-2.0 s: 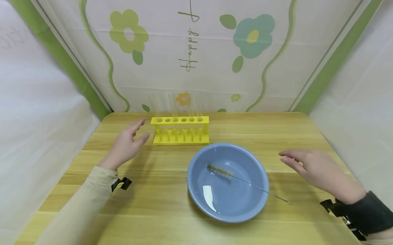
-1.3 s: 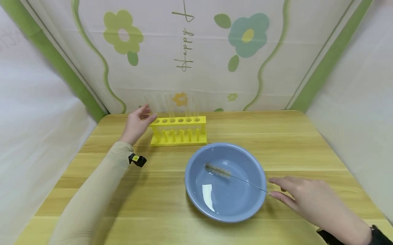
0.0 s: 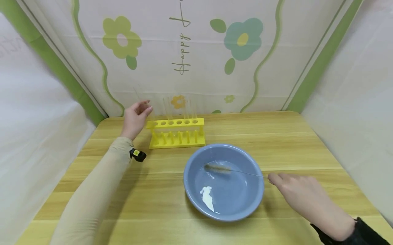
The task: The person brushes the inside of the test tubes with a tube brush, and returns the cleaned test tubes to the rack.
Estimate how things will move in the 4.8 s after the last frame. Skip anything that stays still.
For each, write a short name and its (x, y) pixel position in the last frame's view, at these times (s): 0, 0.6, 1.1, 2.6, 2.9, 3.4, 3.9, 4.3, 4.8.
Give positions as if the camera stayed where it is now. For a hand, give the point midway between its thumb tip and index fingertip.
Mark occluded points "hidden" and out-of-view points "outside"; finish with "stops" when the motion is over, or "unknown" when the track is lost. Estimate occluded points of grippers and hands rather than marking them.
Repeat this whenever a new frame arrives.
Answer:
clear glass test tube: (142, 108) (148, 125) (159, 153) (164, 162) (166, 164) (170, 165) (175, 165) (185, 165) (195, 169)
wire-handled tube brush: (245, 173) (253, 172) (253, 173) (240, 176) (236, 176) (227, 177) (217, 178) (204, 174) (203, 174)
left hand: (150, 104) (155, 128) (162, 155) (172, 163) (174, 166) (177, 169) (179, 169) (191, 167) (200, 166)
right hand: (281, 185) (291, 183) (294, 187) (294, 186) (289, 183) (281, 184) (270, 185) (253, 187) (246, 188)

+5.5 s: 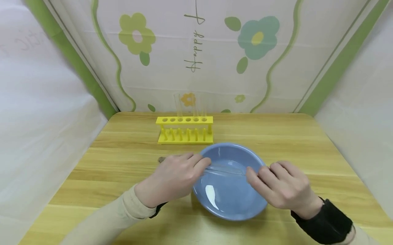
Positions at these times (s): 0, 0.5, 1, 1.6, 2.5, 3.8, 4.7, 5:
clear glass test tube: (198, 166) (195, 169) (192, 165) (191, 160) (189, 154) (187, 151) (184, 149) (183, 149)
wire-handled tube brush: (207, 168) (203, 171) (201, 165) (200, 161) (200, 156) (207, 156) (215, 157) (218, 158)
left hand: (201, 165) (198, 171) (196, 166) (196, 157) (194, 153) (192, 149) (188, 147) (188, 147)
right hand: (258, 171) (253, 171) (246, 169) (242, 171) (244, 171) (253, 174) (261, 172) (265, 174)

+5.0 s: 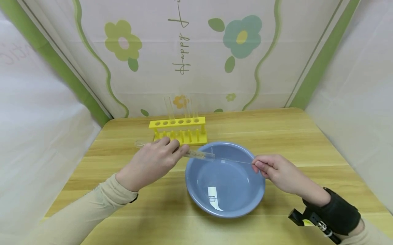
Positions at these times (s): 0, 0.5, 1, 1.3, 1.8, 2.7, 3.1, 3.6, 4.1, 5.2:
clear glass test tube: (174, 150) (174, 151) (173, 151) (173, 151) (172, 152) (173, 151) (171, 153) (172, 154) (174, 157) (189, 155)
wire-handled tube brush: (211, 157) (215, 158) (218, 159) (220, 159) (223, 161) (222, 162) (220, 161) (218, 161) (215, 165) (198, 157)
left hand: (180, 149) (178, 150) (178, 151) (178, 151) (177, 151) (178, 149) (175, 151) (177, 157) (182, 161) (197, 154)
right hand: (256, 169) (260, 170) (263, 172) (264, 172) (268, 174) (272, 172) (268, 168) (276, 164) (268, 166) (251, 166)

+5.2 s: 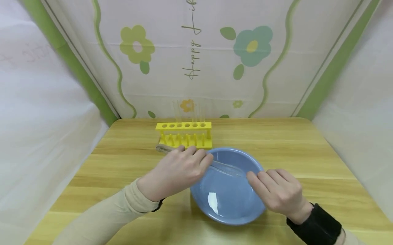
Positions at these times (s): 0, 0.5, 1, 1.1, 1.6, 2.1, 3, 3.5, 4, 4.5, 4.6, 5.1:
clear glass test tube: (196, 159) (194, 155) (191, 157) (190, 156) (186, 154) (183, 153) (178, 150) (177, 150) stops
wire-handled tube brush: (204, 163) (202, 156) (200, 158) (200, 158) (203, 157) (206, 158) (214, 159) (218, 161) (223, 162) stops
left hand: (203, 159) (201, 154) (195, 155) (194, 155) (191, 152) (188, 151) (183, 151) stops
right hand: (257, 175) (247, 169) (241, 173) (243, 173) (247, 173) (249, 173) (258, 173) (263, 175) (267, 177) stops

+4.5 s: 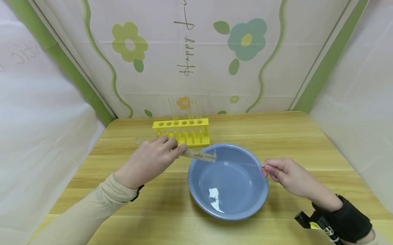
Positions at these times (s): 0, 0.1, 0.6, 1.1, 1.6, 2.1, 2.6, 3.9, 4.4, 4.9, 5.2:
clear glass test tube: (173, 149) (173, 149) (172, 150) (170, 152) (171, 153) (172, 155) (174, 157) (191, 161) (189, 158) (186, 157) (185, 156)
wire-handled tube brush: (222, 160) (222, 160) (222, 161) (220, 162) (219, 164) (218, 165) (217, 166) (200, 165) (197, 162) (194, 158) (194, 158)
left hand: (178, 151) (179, 151) (177, 149) (175, 151) (175, 153) (178, 156) (179, 159) (195, 161) (196, 159) (193, 156) (192, 155)
right hand: (266, 174) (266, 176) (266, 174) (268, 174) (269, 175) (271, 173) (270, 173) (248, 174) (246, 173) (240, 171) (236, 174)

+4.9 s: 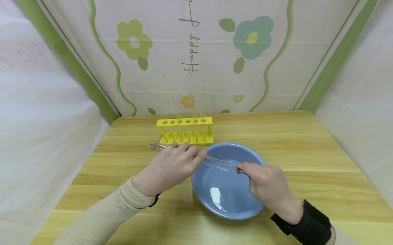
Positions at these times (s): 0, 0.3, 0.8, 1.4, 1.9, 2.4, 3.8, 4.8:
clear glass test tube: (190, 155) (189, 154) (187, 153) (184, 150) (182, 149) (181, 148) (178, 147) (161, 140)
wire-handled tube brush: (198, 157) (198, 156) (199, 156) (204, 156) (207, 156) (212, 156) (230, 162) (265, 164)
left hand: (198, 155) (196, 154) (192, 152) (190, 149) (188, 149) (186, 147) (184, 148) (166, 142)
right hand: (244, 170) (240, 173) (243, 175) (247, 174) (251, 174) (256, 174) (273, 178) (309, 182)

